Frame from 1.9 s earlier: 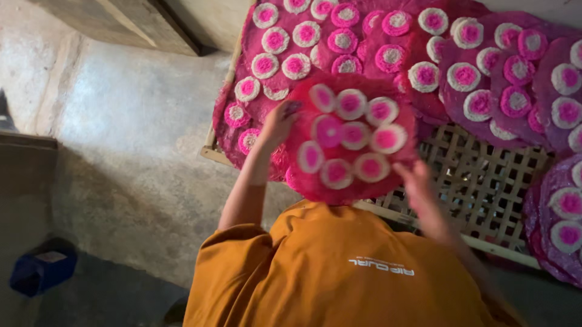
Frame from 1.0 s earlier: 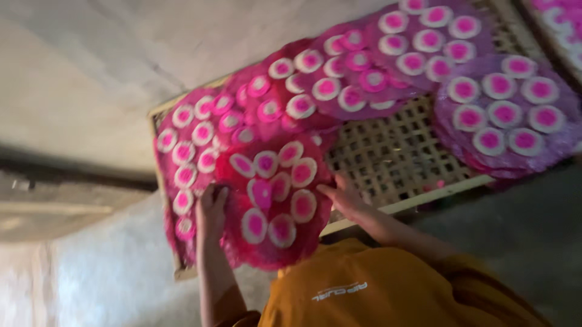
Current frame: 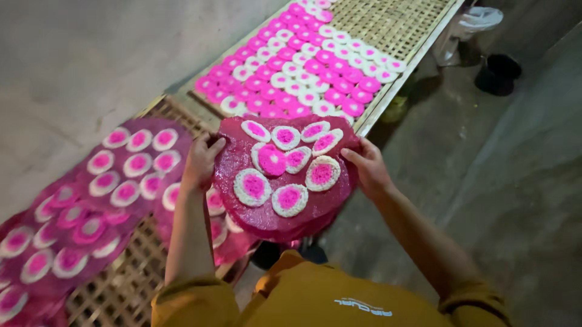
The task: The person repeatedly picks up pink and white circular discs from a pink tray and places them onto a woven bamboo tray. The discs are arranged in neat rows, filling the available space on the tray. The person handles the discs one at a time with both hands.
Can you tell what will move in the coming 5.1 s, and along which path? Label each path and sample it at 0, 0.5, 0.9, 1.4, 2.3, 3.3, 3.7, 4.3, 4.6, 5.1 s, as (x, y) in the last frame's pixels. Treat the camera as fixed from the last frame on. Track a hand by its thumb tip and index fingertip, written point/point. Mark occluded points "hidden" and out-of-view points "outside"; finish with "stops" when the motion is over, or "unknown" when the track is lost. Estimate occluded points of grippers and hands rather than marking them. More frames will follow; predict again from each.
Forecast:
dark pink round mesh sheet: (285, 177) (326, 102) (315, 95) stops
white disc with pink center: (316, 131) (348, 61) (345, 61) (345, 61) (344, 36) (343, 25) stops
white disc with pink center: (286, 137) (322, 73) (317, 71) (317, 71) (317, 71) (343, 53) (346, 51) (349, 40) stops
white disc with pink center: (256, 131) (296, 77) (288, 85) (288, 85) (288, 85) (288, 85) (288, 85) (286, 78) (321, 42) (365, 47)
pink disc with white center: (270, 159) (317, 98) (303, 96) stops
white disc with pink center: (327, 142) (358, 76) (346, 79) stops
white disc with pink center: (322, 173) (364, 100) (347, 95) stops
white disc with pink center: (296, 159) (337, 90) (325, 78) stops
white disc with pink center: (252, 187) (315, 121) (301, 113) stops
white disc with pink center: (289, 200) (346, 119) (330, 103) stops
left hand: (223, 139)/(227, 137) (289, 89)/(288, 88) (302, 88)/(293, 83) (338, 68)/(330, 64) (339, 42)/(334, 42) (356, 37)/(349, 37) (345, 43)/(341, 40) (287, 74)/(276, 78) (327, 39)/(322, 40) (361, 47)/(356, 46)
right hand: (343, 149)/(340, 137) (377, 77)/(379, 74) (388, 74)/(387, 66) (392, 59)/(388, 59) (344, 41)/(342, 37) (348, 36)/(341, 44) (352, 42)/(348, 38) (358, 28)/(353, 20) (351, 25)/(344, 33) (367, 44)/(362, 41)

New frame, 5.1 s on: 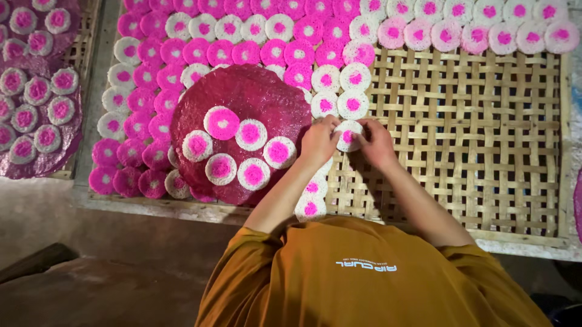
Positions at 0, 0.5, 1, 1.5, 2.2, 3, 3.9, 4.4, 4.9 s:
white disc with pink center: (348, 136) (348, 124) stops
pink disc with white center: (221, 123) (221, 124) (305, 126) (346, 155) (344, 146) stops
white disc with pink center: (279, 152) (279, 152) (279, 152) (279, 152) (322, 173) (340, 179) (340, 170) stops
white disc with pink center: (254, 174) (254, 174) (254, 174) (254, 174) (254, 174) (254, 174) (343, 206) (336, 205) (337, 191)
left hand: (339, 133)/(337, 125) (213, 124)/(204, 112) (296, 132)/(294, 125) (338, 157)/(335, 150) (321, 190)/(316, 177) (316, 175)/(311, 162) (332, 205)/(332, 192) (314, 183)/(309, 172) (261, 130)/(253, 123)
right hand: (355, 135)/(357, 124) (356, 134)/(361, 117) (346, 134)/(342, 127) (354, 154)/(357, 146) (341, 178)/(327, 179) (347, 182)/(354, 163) (350, 206)/(344, 196) (343, 204)/(352, 185) (341, 168)/(340, 156)

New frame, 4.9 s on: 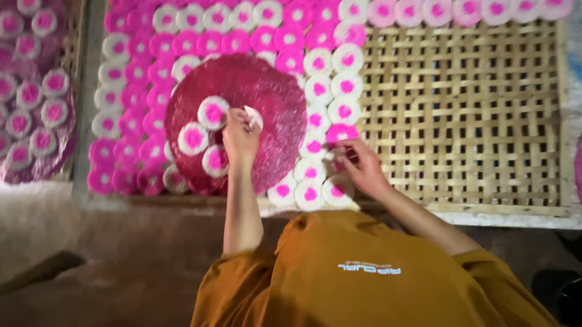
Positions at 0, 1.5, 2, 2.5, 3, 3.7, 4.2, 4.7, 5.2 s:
white disc with pink center: (252, 119) (367, 30) (380, 21) stops
white disc with pink center: (214, 113) (214, 113) (307, 89) (371, 62) (370, 55) (380, 44) stops
white disc with pink center: (193, 138) (193, 138) (193, 138) (193, 138) (193, 138) (179, 116) (373, 84) (378, 75) (378, 67)
white disc with pink center: (216, 161) (216, 161) (216, 161) (216, 161) (216, 161) (216, 161) (216, 161) (216, 161) (230, 144)
left hand: (255, 123)/(246, 117) (202, 109)/(188, 108) (305, 85)/(300, 76) (363, 57)/(359, 49) (272, 73)/(267, 62) (168, 118)/(170, 116) (362, 78)/(362, 70) (363, 73)/(360, 64) (218, 145)/(213, 135)
right hand: (338, 157)/(337, 145) (362, 54)/(368, 40) (325, 70)/(310, 77) (376, 59)/(381, 48) (380, 61)/(388, 45) (342, 83)/(343, 72) (379, 83)/(381, 78) (384, 79)/(394, 62) (335, 105)/(335, 93)

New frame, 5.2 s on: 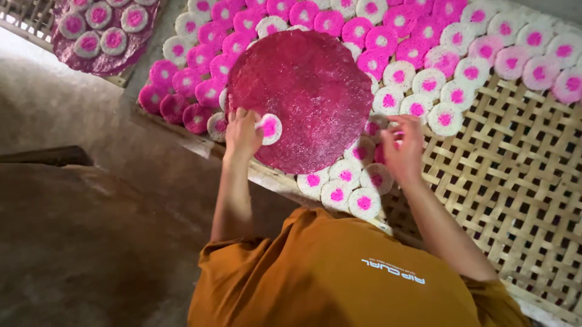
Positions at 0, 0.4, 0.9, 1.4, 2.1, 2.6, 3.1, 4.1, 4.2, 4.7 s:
dark pink round mesh sheet: (298, 102) (298, 102) (298, 102) (295, 106) outside outside outside stops
white disc with pink center: (267, 129) (359, 144) (428, 141) (420, 135) stops
white disc with pink center: hidden hidden hidden hidden (335, 140) (335, 140) (320, 128) (402, 174) (405, 172) (410, 169)
left hand: (258, 129)/(257, 118) (358, 147)/(360, 127) (415, 135)/(416, 128) (342, 156)/(341, 147) (359, 168)/(358, 159) (416, 172)/(418, 160) (306, 124)/(301, 108) (381, 144)/(380, 134) (384, 142)/(380, 135) (312, 103)/(303, 89)
right hand: (384, 134)/(390, 123) (377, 146)/(365, 138) (430, 142)/(445, 129) (365, 120)/(376, 111) outside unknown

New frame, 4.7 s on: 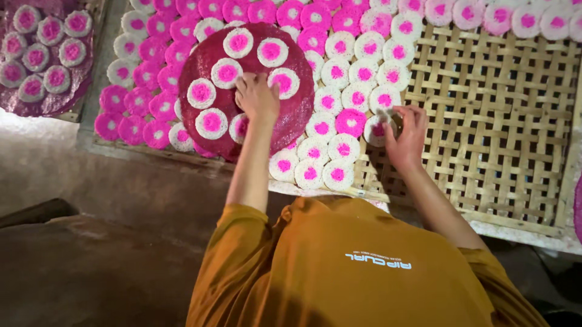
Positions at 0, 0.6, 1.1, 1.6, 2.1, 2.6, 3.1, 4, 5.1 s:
dark pink round mesh sheet: (246, 93) (246, 93) (246, 93) (246, 93) (246, 93) (246, 93) (246, 93) (261, 85) (358, 106)
white disc with pink center: (283, 84) (389, 136) (365, 159) (368, 153) (368, 153) (368, 153) (368, 153) (368, 153) hidden
white disc with pink center: (251, 94) (251, 94) (251, 94) (251, 94) (252, 92) (345, 136) (366, 182) (354, 174) hidden
white disc with pink center: (272, 52) (272, 52) (272, 52) (272, 52) (272, 52) (272, 52) (272, 52) (297, 42) (422, 34)
white disc with pink center: (238, 43) (238, 43) (238, 43) (238, 43) (238, 43) (238, 43) (238, 43) (273, 43) (358, 64)
white disc with pink center: (226, 73) (226, 73) (226, 73) (226, 73) (226, 73) (226, 73) (226, 73) (257, 71) (354, 78)
white disc with pink center: (201, 93) (201, 93) (201, 93) (201, 93) (201, 93) (201, 93) (201, 93) (225, 87) (307, 96)
white disc with pink center: (211, 123) (211, 123) (211, 123) (211, 123) (211, 123) (211, 123) (211, 123) (236, 119) (301, 127)
white disc with pink center: (241, 128) (241, 128) (241, 128) (241, 128) (241, 128) (241, 128) (241, 128) (262, 126) (338, 145)
left hand: (277, 87)/(265, 75) (375, 139)/(374, 123) (361, 153)/(364, 143) (250, 96)/(235, 90) (248, 95)/(235, 89) (335, 143)/(330, 134) (351, 182)/(350, 176) (305, 93)/(310, 75) (417, 33)/(414, 24)
right hand: (385, 124)/(394, 109) (397, 138)/(393, 130) (373, 162)/(380, 148) (388, 157)/(396, 143) (353, 145)/(353, 133) (365, 139)/(351, 134) (369, 188)/(375, 170) (424, 154)/(430, 141) (427, 38)/(429, 31)

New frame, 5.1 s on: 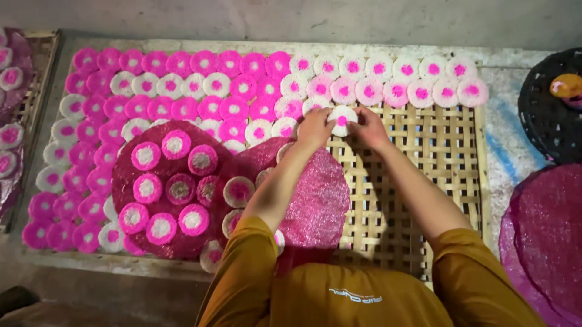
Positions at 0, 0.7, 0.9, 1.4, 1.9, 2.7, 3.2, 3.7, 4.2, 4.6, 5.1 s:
white disc with pink center: (286, 153) (290, 156) (319, 153) (367, 115) stops
white disc with pink center: (266, 179) (266, 179) (266, 179) (266, 179) (266, 179) (277, 190) (384, 131) (391, 118) stops
white disc with pink center: (239, 192) (239, 192) (239, 192) (239, 192) (239, 192) (239, 192) (239, 192) (239, 192) (231, 188) (212, 183) (388, 146)
left hand: (336, 120)/(333, 111) (283, 157)/(276, 153) (319, 162)/(314, 155) (358, 112)/(354, 108) (293, 146)/(289, 148) (286, 175)/(286, 171) (380, 123)/(379, 116) (367, 126)/(366, 115) (244, 202)/(226, 189) (198, 182)/(205, 183) (380, 134)/(381, 128)
right hand: (347, 123)/(349, 115) (325, 147)/(325, 143) (330, 156)/(322, 154) (373, 117)/(375, 106) (375, 132)/(380, 122) (326, 188)/(317, 184) (390, 130)/(392, 119) (399, 119)/(411, 104) (292, 207)/(288, 192) (290, 211)/(288, 199) (393, 147)/(394, 140)

